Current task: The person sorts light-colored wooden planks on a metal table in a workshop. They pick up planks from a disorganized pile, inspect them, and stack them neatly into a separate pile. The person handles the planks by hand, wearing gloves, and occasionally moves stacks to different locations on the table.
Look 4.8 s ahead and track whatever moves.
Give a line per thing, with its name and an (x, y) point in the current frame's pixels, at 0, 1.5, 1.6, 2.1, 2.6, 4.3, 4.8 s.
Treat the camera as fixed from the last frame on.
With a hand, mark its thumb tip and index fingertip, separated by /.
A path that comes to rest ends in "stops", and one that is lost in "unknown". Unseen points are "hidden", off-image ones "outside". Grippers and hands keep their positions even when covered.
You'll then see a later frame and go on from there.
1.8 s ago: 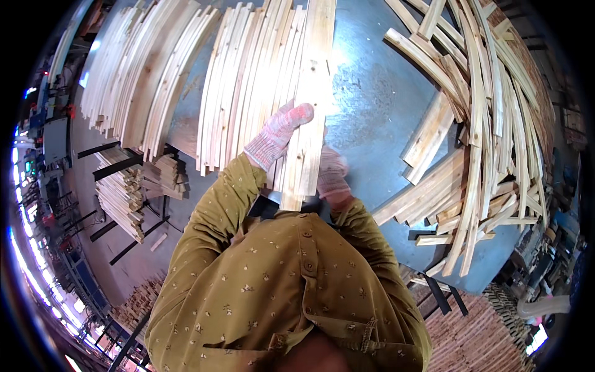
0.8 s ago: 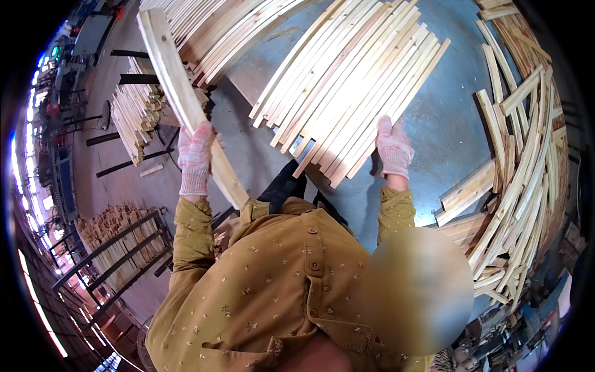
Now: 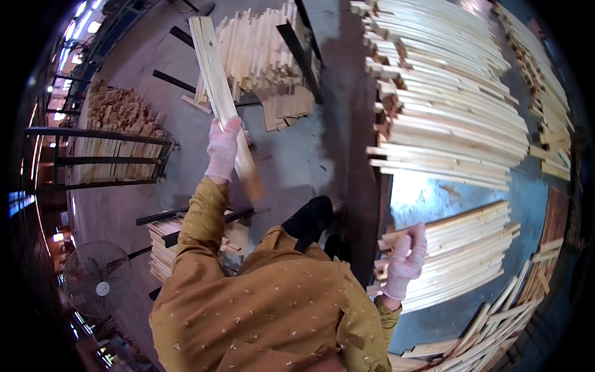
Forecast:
narrow row of wooden planks: (446, 256) (446, 256) (446, 256) (451, 242) (558, 289) (449, 249) (454, 257)
left hand: (238, 117)/(230, 114) (445, 231)/(463, 211) (469, 227)/(481, 201) (478, 211)/(474, 195) unknown
right hand: (407, 238)/(419, 224) (456, 305)/(460, 306) (468, 301)/(471, 302) (474, 270)/(479, 268) unknown

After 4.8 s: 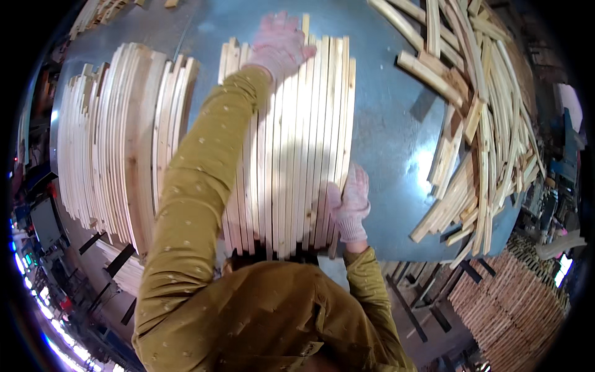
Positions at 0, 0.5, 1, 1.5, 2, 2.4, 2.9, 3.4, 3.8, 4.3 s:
narrow row of wooden planks: (290, 144) (277, 144) stops
small bunch of wooden planks: hidden (300, 191) (385, 114) (370, 141) (380, 161) (281, 199) (378, 181) (344, 171) (372, 161) (117, 289)
left hand: (316, 50)/(302, 25) (325, 135)/(303, 90) (290, 38)/(262, 12) (281, 35)/(268, 31) (290, 70)/(278, 29) (340, 136)/(313, 67) (353, 158)/(352, 105) (318, 200)/(331, 172) (335, 228)/(335, 189) (131, 288)/(123, 277)
right hand: (333, 183)/(350, 163) (332, 201)/(350, 177) (347, 183)/(378, 151) (344, 189)/(364, 172) (346, 199)/(374, 178) (261, 212)/(281, 170) (354, 207)/(388, 183) (321, 216)/(346, 189) (359, 223)/(378, 199) (199, 284)/(174, 272)

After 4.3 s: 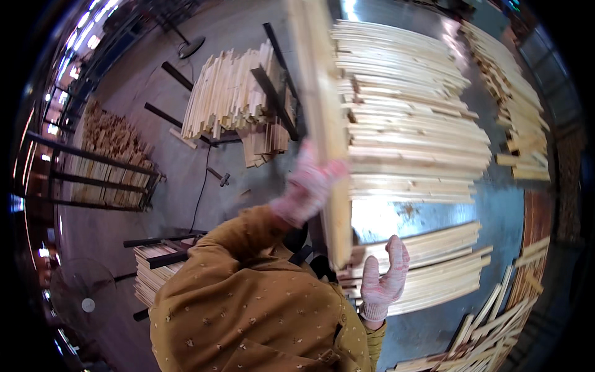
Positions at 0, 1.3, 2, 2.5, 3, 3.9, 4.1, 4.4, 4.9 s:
narrow row of wooden planks: (423, 267) (423, 267) (418, 264) (414, 254) (419, 233) (428, 136) (421, 123) (435, 125) (429, 119)
wide row of wooden planks: (409, 116) (409, 116) (409, 116) (409, 116) (403, 113) (412, 58) (405, 49) (435, 60) (434, 64)
left hand: (344, 161)/(336, 138) (284, 105)/(299, 107) (415, 246)/(408, 223) (408, 229)/(403, 204) (399, 161)/(406, 126) (390, 77)/(396, 54) (390, 68)/(395, 47) (413, 92)/(427, 76) (403, 182)/(413, 168)
right hand: (374, 258)/(396, 240) (380, 246)/(398, 245) (406, 296)/(417, 295) (384, 276)/(407, 289) (383, 263)/(404, 278) (395, 153)/(418, 175) (386, 144)/(414, 161) (397, 137)/(401, 147) (472, 319)/(470, 326)

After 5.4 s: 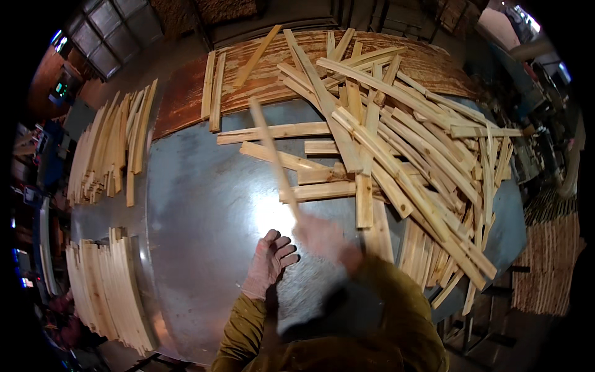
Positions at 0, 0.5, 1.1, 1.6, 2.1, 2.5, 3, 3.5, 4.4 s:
wooden plank: (274, 163) (276, 253) (271, 264) (271, 264) (271, 264) (271, 264) (271, 264) (278, 275) (210, 288)
long wooden plank: (324, 98) (327, 80) (251, 266) (215, 295) (218, 285) (258, 270) (221, 303) (185, 308) (185, 318)
wooden plank: hidden hidden (351, 300) (347, 300) (347, 300) (347, 300) (320, 262) (288, 270) (292, 288)
wooden plank: hidden (397, 96) (397, 96) (339, 163) (336, 170) (250, 261) (209, 296) (184, 313) (184, 318)
left hand: (263, 240)/(281, 236) (290, 286)/(292, 281) (251, 281)/(263, 273) (187, 311)/(217, 298) (220, 299)/(230, 288) (254, 281)/(265, 276) (196, 285)/(204, 279) (201, 318)/(184, 316) (229, 323)/(218, 322)
right hand: (298, 225)/(299, 206) (334, 120)/(345, 106) (297, 332)/(281, 308) (299, 223)/(279, 205) (316, 229)/(333, 204) (267, 317)/(273, 288) (344, 288)/(350, 264) (287, 304)/(300, 275) (305, 287)/(285, 293)

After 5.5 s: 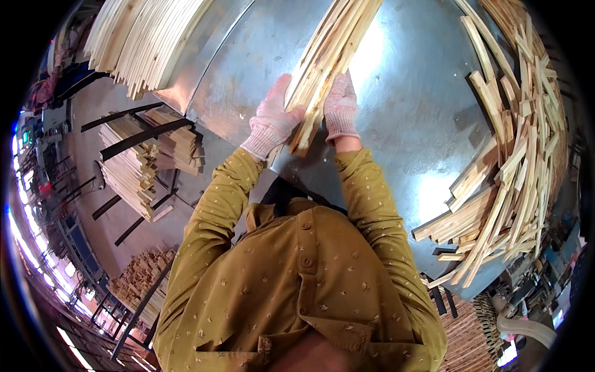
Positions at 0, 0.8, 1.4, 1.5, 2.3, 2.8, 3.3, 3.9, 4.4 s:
wooden plank: (330, 70) (346, 62) (191, 160) (203, 148) (187, 242) (238, 319) hidden hidden hidden
long wooden plank: (299, 74) (299, 74) (299, 74) (299, 74) (299, 74) (299, 74) (299, 74) (299, 74) (311, 30)
wooden plank: (339, 65) (354, 68) (310, 61) (320, 78) (199, 240) (239, 309) hidden hidden hidden
wooden plank: (275, 63) (275, 63) (275, 63) (275, 63) (275, 63) (275, 63) (275, 63) (275, 63) (296, 37)
left hand: (303, 108)/(285, 76) (336, 173)/(330, 147) (260, 220)/(255, 209) (267, 214)/(257, 198) (290, 256)/(256, 253) (251, 297)/(255, 300) (232, 282)/(235, 279) (248, 200)/(233, 190) (265, 102)/(251, 89)
right hand: (341, 73)/(342, 67) (345, 110)/(345, 93) (297, 77)/(302, 72) (312, 90)/(318, 81) (208, 267)/(189, 244) (243, 288)/(235, 280) (256, 284)/(250, 275) (519, 146)/(532, 156) (519, 152)/(519, 151)

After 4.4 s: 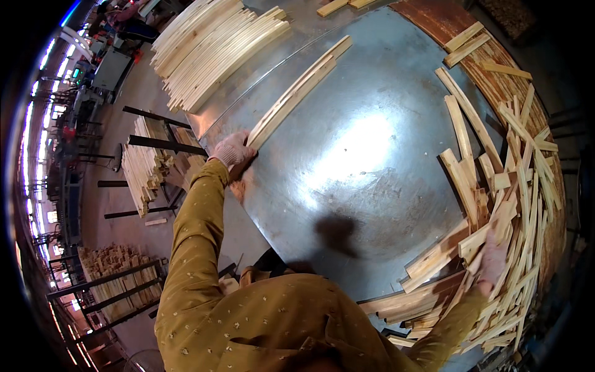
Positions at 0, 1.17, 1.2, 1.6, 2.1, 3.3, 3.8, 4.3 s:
long wooden plank: (284, 100) (263, 108) stops
wooden plank: (288, 107) (271, 114) stops
wooden plank: (493, 237) (376, 188) (374, 188) (376, 194) (398, 211) (316, 164) (329, 171) (329, 171)
wooden plank: hidden (389, 222) (365, 199) (362, 196) (385, 213) (312, 160) (316, 162) (316, 162)
wooden plank: hidden hidden hidden (524, 234) (386, 214) (309, 155) (312, 159) (312, 159)
wooden plank: hidden (481, 252) (481, 252) (481, 252) (481, 252) (310, 153) stops
brownish wooden plank: hidden hidden hidden hidden (502, 275) (494, 255) (472, 274) (439, 285)
wooden plank: hidden (493, 222) (493, 222) (493, 222) (493, 222) (493, 222) (489, 232) (443, 266)
left hand: (252, 153)/(248, 141) (375, 206)/(373, 207) (374, 208)/(374, 209) (367, 219)/(368, 214) (393, 233)/(392, 229) (305, 197)/(297, 156) (463, 254)/(454, 237) (386, 316)/(387, 294)
right hand: (490, 228)/(495, 230) (357, 258)/(367, 248) (358, 252)/(368, 245) (506, 255)/(514, 264) (425, 282)/(431, 269) (494, 223)/(497, 227) (458, 278)/(460, 281) (401, 302)/(416, 291)

